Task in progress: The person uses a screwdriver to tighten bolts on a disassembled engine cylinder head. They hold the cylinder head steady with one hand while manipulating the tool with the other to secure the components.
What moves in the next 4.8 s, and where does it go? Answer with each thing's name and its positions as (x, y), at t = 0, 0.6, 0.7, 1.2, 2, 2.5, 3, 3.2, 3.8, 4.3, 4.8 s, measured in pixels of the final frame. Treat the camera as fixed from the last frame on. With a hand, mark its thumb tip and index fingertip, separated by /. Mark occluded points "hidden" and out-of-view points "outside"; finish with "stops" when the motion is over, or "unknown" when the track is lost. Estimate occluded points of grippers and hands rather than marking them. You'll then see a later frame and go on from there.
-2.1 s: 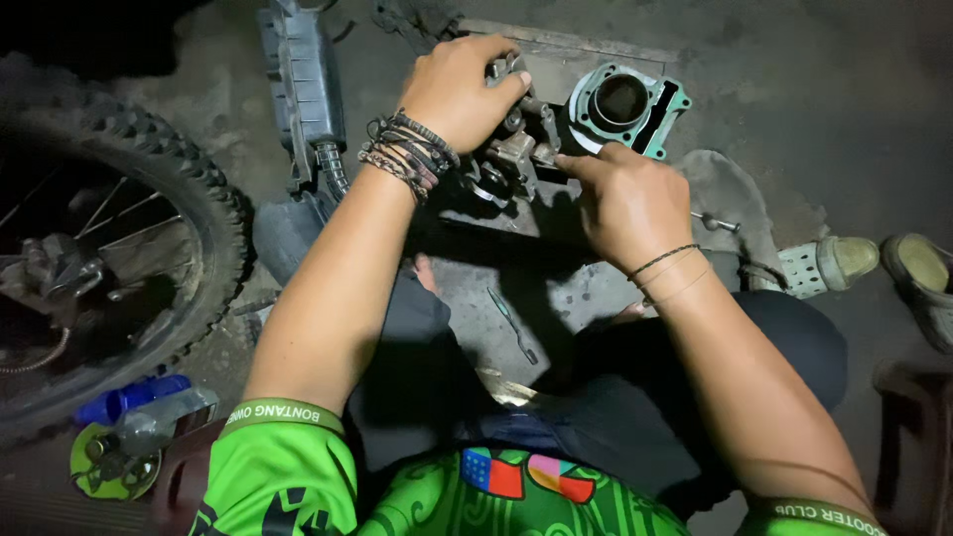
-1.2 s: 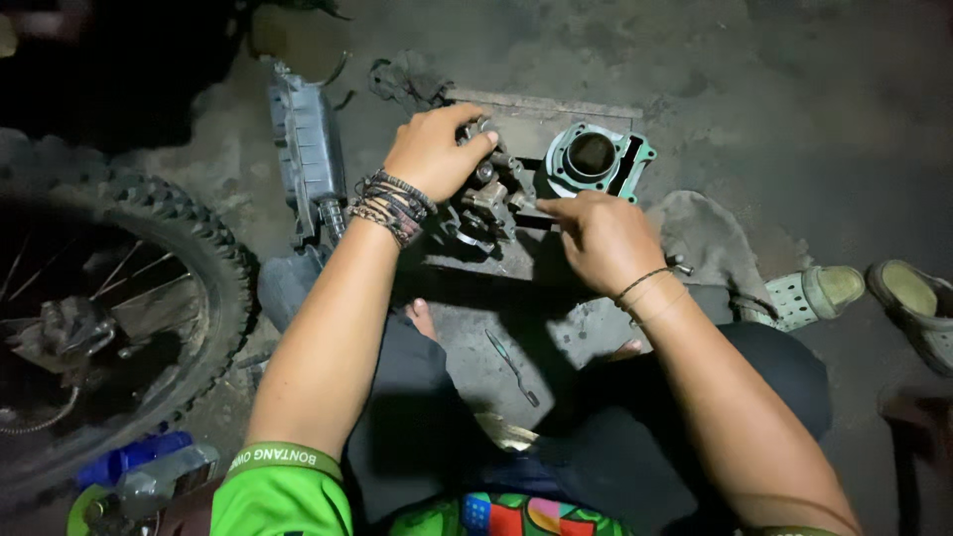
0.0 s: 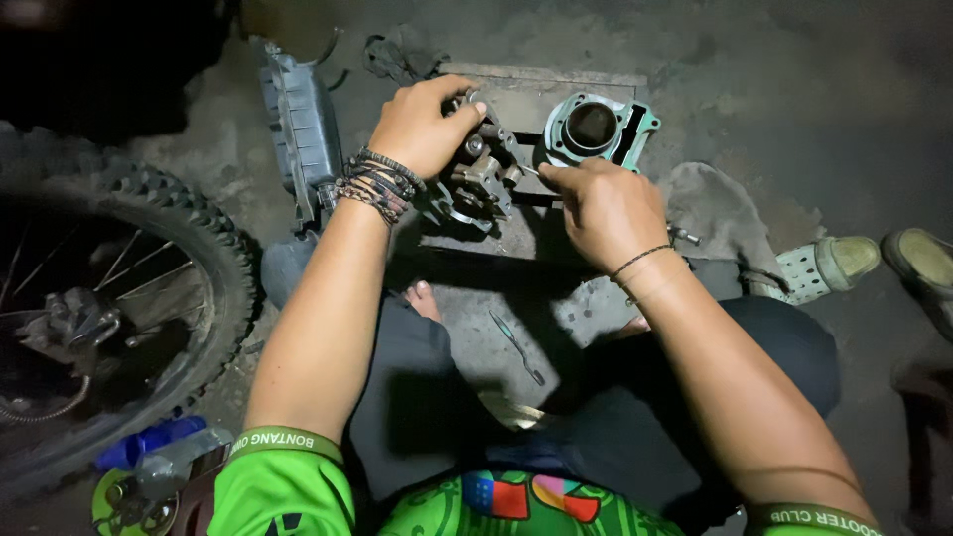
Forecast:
metal T-handle screwdriver: (610, 204) (618, 198) (621, 195) (622, 194) (625, 191) (627, 187) (627, 193) (611, 209) stops

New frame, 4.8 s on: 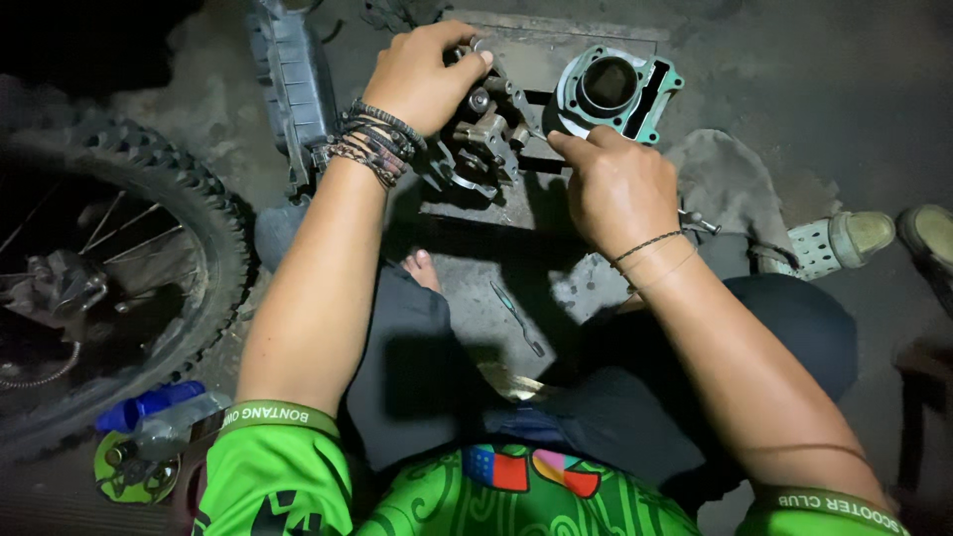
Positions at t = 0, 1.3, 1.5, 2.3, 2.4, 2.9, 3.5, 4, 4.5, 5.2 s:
metal T-handle screwdriver: (625, 182) (613, 187) (610, 187) (614, 180) (618, 172) (639, 137) (642, 140) (641, 143) (641, 148) (636, 164)
right hand: (590, 173)/(555, 136) (588, 167)/(551, 138) (587, 162)/(551, 139) (577, 163)/(564, 156) (581, 157)/(568, 147) (574, 132)/(574, 124) (574, 131)/(582, 141) (570, 130)/(582, 146) (570, 131)/(583, 149) (584, 156)/(585, 162)

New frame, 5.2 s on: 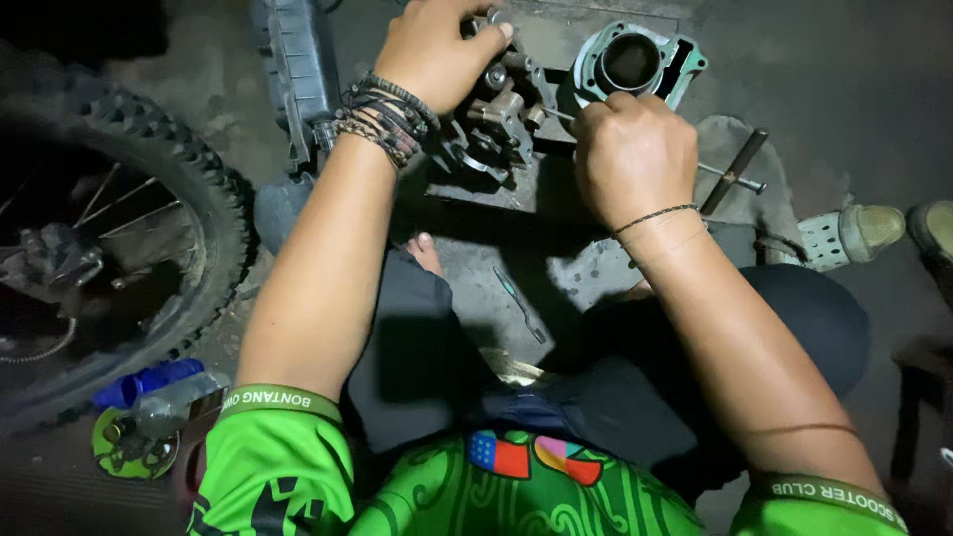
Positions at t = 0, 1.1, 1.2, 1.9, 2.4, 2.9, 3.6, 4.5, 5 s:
metal T-handle screwdriver: (654, 149) (646, 166) (650, 167) (657, 164) (653, 162) (658, 161) (661, 165) (659, 172) (657, 163)
grey metal engine cylinder head: (494, 100) (499, 103) (502, 106) (502, 105) (501, 104) (506, 107) (513, 109) stops
left hand: (503, 31)/(502, 2) (510, 34)/(500, 8) (513, 35)/(505, 10) (512, 35)/(504, 10) (511, 35)/(509, 9) (517, 38)/(507, 11) (529, 45)/(518, 23) (533, 47)/(519, 18) (530, 49)/(518, 27)
right hand: (600, 139)/(601, 145) (600, 150)/(602, 152) (600, 151)/(599, 152) (608, 154)/(605, 153) (607, 158)/(604, 156) (598, 149)/(600, 150) (612, 151)/(609, 157) (607, 166)/(612, 159) (606, 159)/(602, 158)

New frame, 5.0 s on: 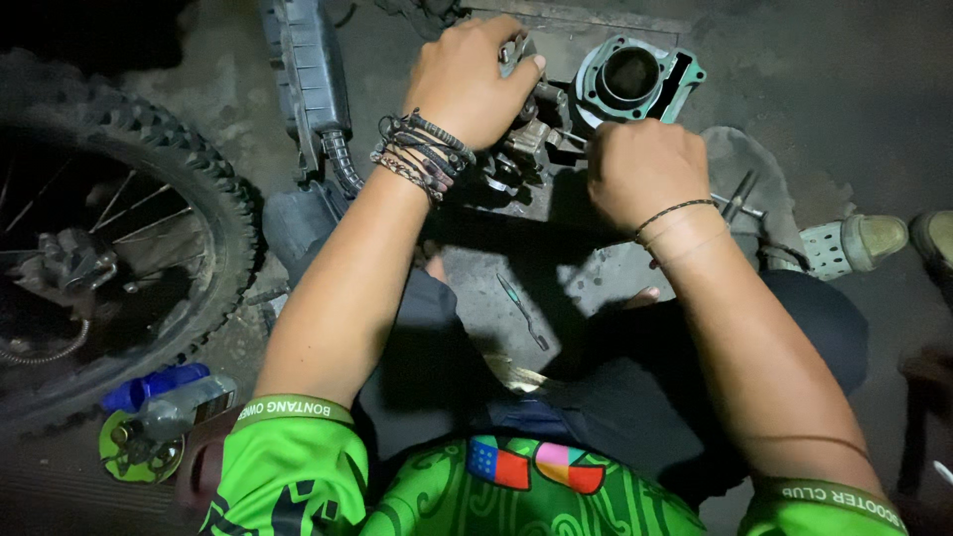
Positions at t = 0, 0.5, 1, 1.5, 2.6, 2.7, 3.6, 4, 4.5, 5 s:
metal T-handle screwdriver: (660, 171) (656, 182) (636, 182) (613, 194) (587, 197) (586, 197) (586, 194) (586, 195) (586, 183) (585, 187)
grey metal engine cylinder head: (520, 121) (519, 121) (506, 120) (500, 116) stops
left hand: (536, 62)/(524, 40) (535, 60)/(527, 29) (520, 50)/(510, 22) (515, 44)/(502, 20) (505, 41)/(499, 26) stops
right hand: (609, 168)/(605, 167) (599, 165)/(604, 172) (602, 162)/(602, 169) (574, 155)/(589, 170) (561, 159)/(577, 177) (562, 161)/(578, 179) (562, 159)/(578, 171) (561, 163)/(577, 173) (564, 152)/(579, 165) (562, 158)/(579, 174)

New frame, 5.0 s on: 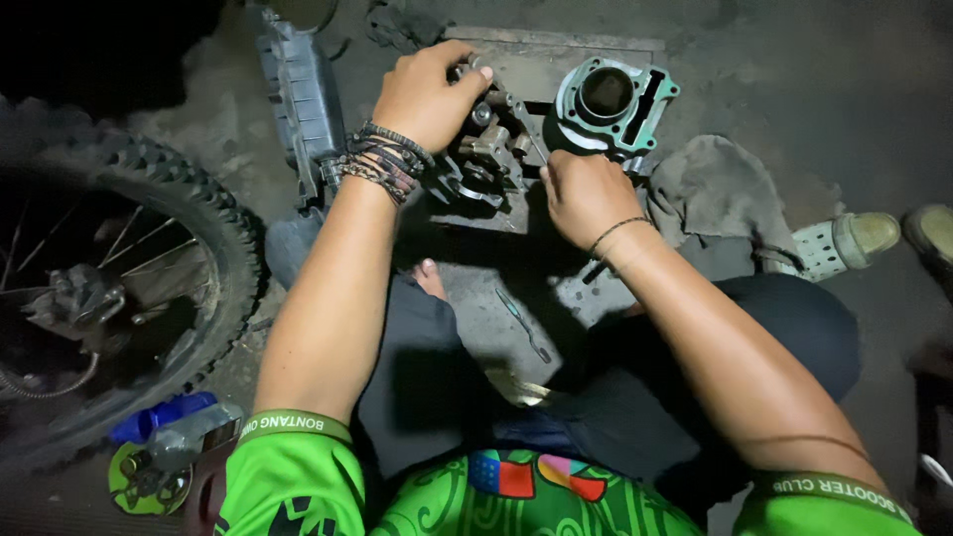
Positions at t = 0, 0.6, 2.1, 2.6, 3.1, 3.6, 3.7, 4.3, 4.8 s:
right hand: (548, 173)/(565, 188) (549, 169)/(567, 179) (567, 190)/(565, 187) (550, 178)/(566, 185) (571, 190)/(567, 190) (567, 183)/(570, 183) (570, 189)/(571, 182) (580, 192)/(573, 183) (572, 181)/(573, 176)

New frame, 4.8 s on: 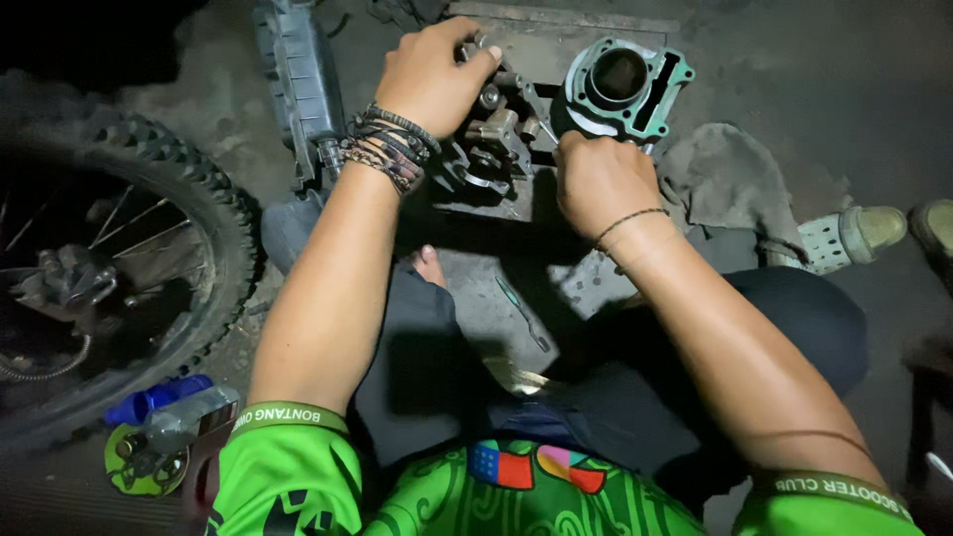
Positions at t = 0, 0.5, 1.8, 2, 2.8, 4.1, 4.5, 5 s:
metal T-handle screwdriver: (590, 188) (588, 191) (581, 196) (583, 196) (583, 191) (623, 191) (614, 180) (625, 175)

